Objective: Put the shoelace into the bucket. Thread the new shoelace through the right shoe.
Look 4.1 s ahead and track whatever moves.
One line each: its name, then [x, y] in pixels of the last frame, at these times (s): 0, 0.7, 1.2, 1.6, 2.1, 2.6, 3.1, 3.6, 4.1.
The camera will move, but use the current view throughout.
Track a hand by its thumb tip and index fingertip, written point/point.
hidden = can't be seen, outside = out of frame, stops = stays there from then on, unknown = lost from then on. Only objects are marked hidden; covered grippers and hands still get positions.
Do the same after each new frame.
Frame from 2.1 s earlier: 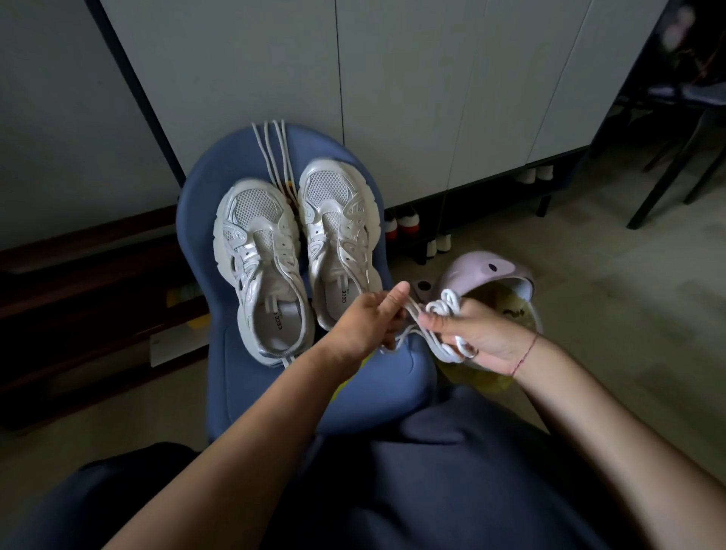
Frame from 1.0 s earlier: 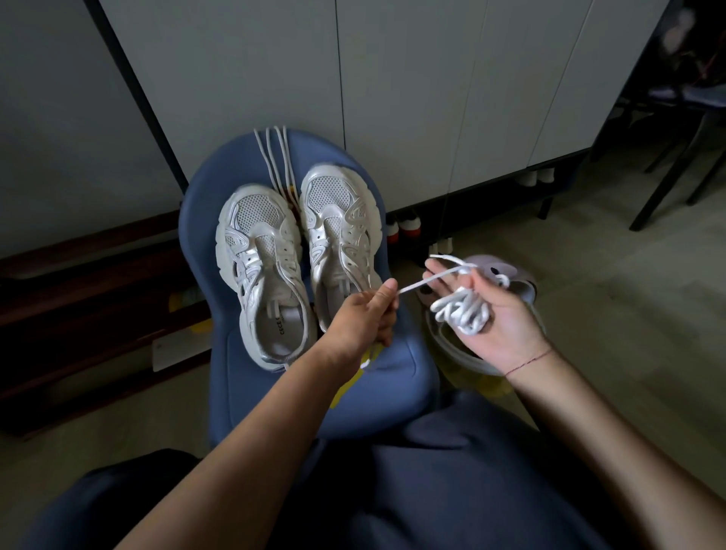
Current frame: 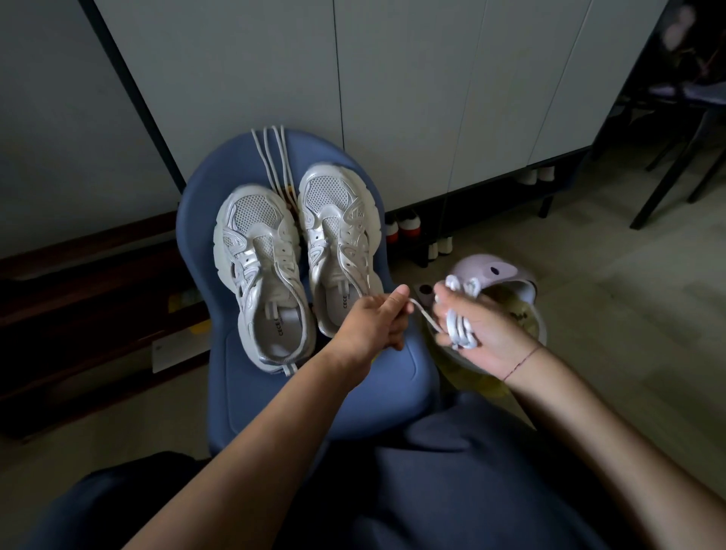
bundled white shoelace: [457, 320] [503, 328] [476, 338] hidden hidden hidden hidden hidden hidden
long white shoelace: [287, 163] [287, 163] [287, 163] [287, 163] [287, 163] [285, 154] [286, 141] [295, 12] outside
left hand: [404, 284]/[409, 313] [458, 268]/[455, 263] [486, 275]/[459, 257] [479, 264]/[466, 258] [251, 198]/[238, 186] [238, 195]/[230, 187] [240, 197]/[232, 188] [220, 176]/[225, 170] outside
right hand: [434, 288]/[444, 298] [494, 303]/[485, 306] [482, 304]/[480, 297] [490, 300]/[487, 293] [335, 162]/[331, 162] [265, 142]/[282, 148] [264, 117]/[281, 141] [306, 3]/[295, 16] outside

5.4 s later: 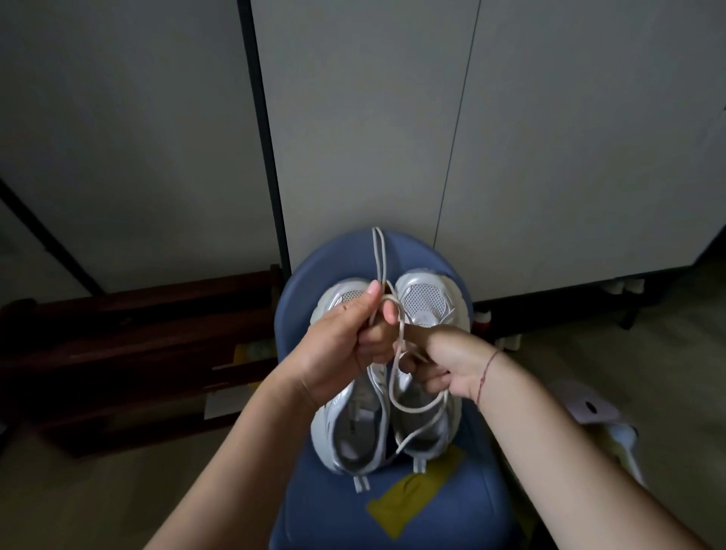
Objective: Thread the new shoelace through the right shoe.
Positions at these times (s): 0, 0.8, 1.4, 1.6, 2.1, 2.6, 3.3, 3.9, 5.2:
long white shoelace: [399, 369] [397, 420] [445, 399] [432, 406] [426, 368] [392, 310] [401, 363] [434, 404] [412, 422]
left hand: [381, 281]/[396, 319] [380, 305]/[400, 322] [412, 360]/[431, 373] [371, 311]/[400, 322] [446, 359]/[445, 372] [335, 312]/[349, 321] [404, 347]/[406, 365] [458, 398]/[442, 416] [425, 325]/[443, 336]
right hand: [389, 323]/[399, 351] [375, 405]/[369, 423] [421, 315]/[412, 327] [395, 372]/[395, 387] [455, 284]/[420, 287] [501, 289]/[507, 311] [507, 284]/[487, 281] [502, 296]/[490, 292] [445, 319]/[454, 323]

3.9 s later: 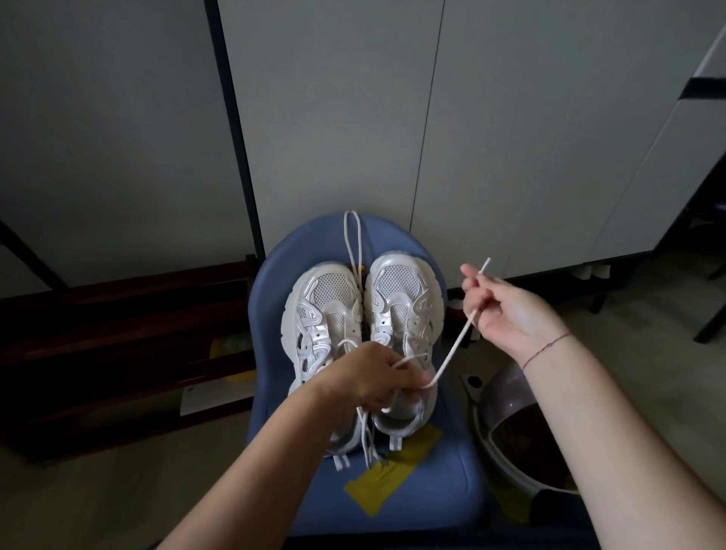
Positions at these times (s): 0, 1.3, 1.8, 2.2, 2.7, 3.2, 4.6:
long white shoelace: [408, 380] [388, 400] [389, 404] [385, 406] [388, 411] [396, 411] [405, 420]
left hand: [431, 373]/[416, 391] [399, 305]/[417, 315] [406, 310]/[409, 313] [395, 299]/[413, 313] [408, 312]/[418, 322] [418, 324]/[418, 334] [404, 377]/[410, 382]
right hand: [473, 273]/[461, 269] [419, 299]/[427, 303] [419, 305]/[423, 308] [397, 328]/[418, 305] [420, 320]/[417, 305] [420, 321]/[419, 306] [413, 319]/[415, 305]

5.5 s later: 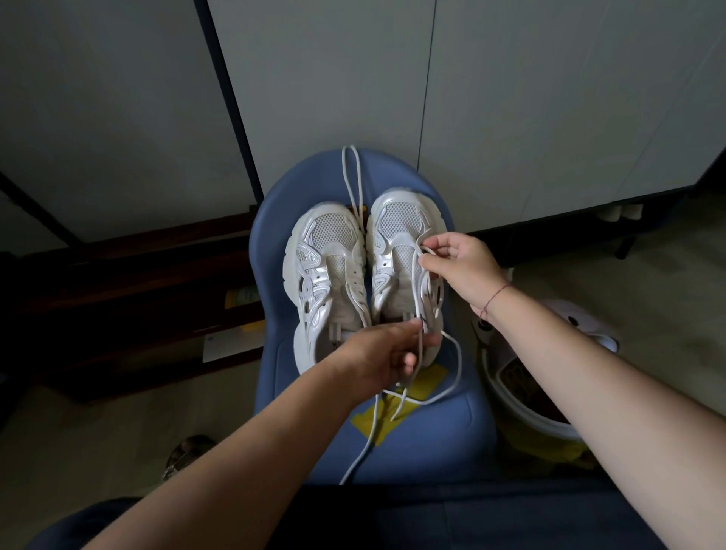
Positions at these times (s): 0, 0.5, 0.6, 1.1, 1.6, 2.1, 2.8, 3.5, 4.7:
long white shoelace: [420, 357] [429, 361] [430, 349] [433, 354] [421, 351] [405, 357] [388, 373] [410, 369] [410, 356]
left hand: [423, 324]/[430, 330] [431, 392]/[434, 401] [436, 352]/[440, 356] [447, 387]/[451, 403] [431, 379]/[438, 388] [404, 319]/[422, 328] [385, 357]/[398, 365] [423, 328]/[437, 338] [407, 365]/[429, 402]
right hand: [419, 259]/[420, 245] [419, 258]/[420, 245] [418, 257]/[420, 244] [419, 257]/[421, 244] [417, 257]/[420, 243] [418, 257]/[420, 244] [418, 258]/[421, 246] [415, 257]/[420, 246] [407, 267]/[423, 247]

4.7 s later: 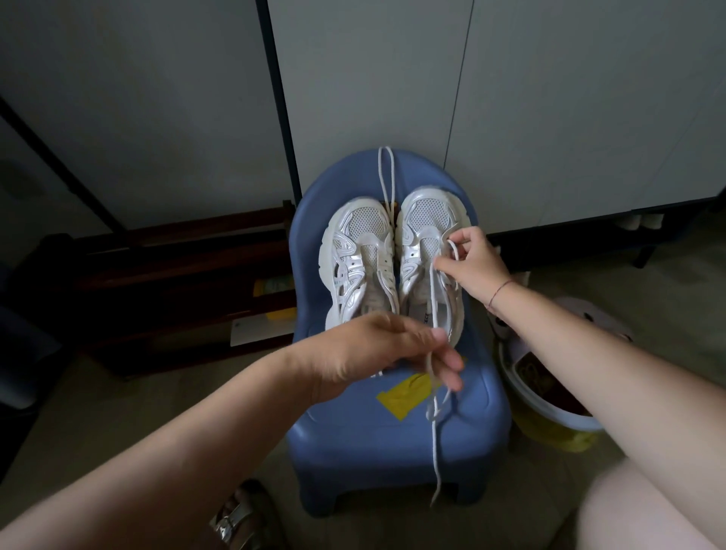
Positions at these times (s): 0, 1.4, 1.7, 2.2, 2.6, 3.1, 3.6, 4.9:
long white shoelace: [437, 335] [454, 303] [460, 302] [449, 318] [434, 309] [452, 297] [474, 285] [431, 297]
left hand: [440, 333]/[458, 367] [437, 276]/[441, 279] [459, 278]/[452, 287] [455, 307]/[466, 321] [425, 275]/[437, 296] [433, 230]/[443, 247] [441, 233]/[453, 246] [420, 254]/[430, 280]
right hand: [434, 258]/[449, 241] [454, 240]/[454, 254] [453, 241]/[440, 248] [450, 245]/[438, 253] [448, 242]/[444, 251] [452, 229]/[451, 243] [473, 217]/[470, 225] [422, 240]/[411, 248]

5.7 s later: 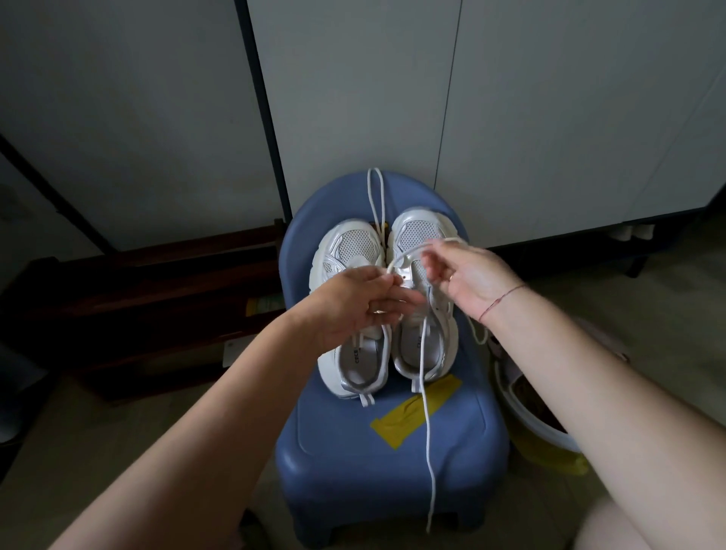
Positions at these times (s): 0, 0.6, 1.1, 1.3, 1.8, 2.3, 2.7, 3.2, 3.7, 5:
long white shoelace: [427, 306] [424, 325] [443, 331] [441, 330] [432, 331] [430, 330] [434, 330] [430, 331] [425, 329] [409, 323]
left hand: [390, 274]/[402, 283] [383, 249]/[385, 252] [402, 255]/[399, 258] [404, 257]/[403, 260] [406, 259]/[401, 262] [404, 248]/[401, 256] [418, 253]/[406, 260] [422, 291]/[401, 260] [396, 280]/[400, 259] [394, 284]/[398, 263]
right hand: [429, 244]/[419, 245] [403, 257]/[409, 280] [415, 269]/[415, 274] [411, 268]/[414, 271] [420, 268]/[410, 270] [430, 267]/[416, 266] [430, 264]/[422, 264] [432, 262]/[421, 270] [419, 270]/[409, 270] [410, 366]/[419, 372]

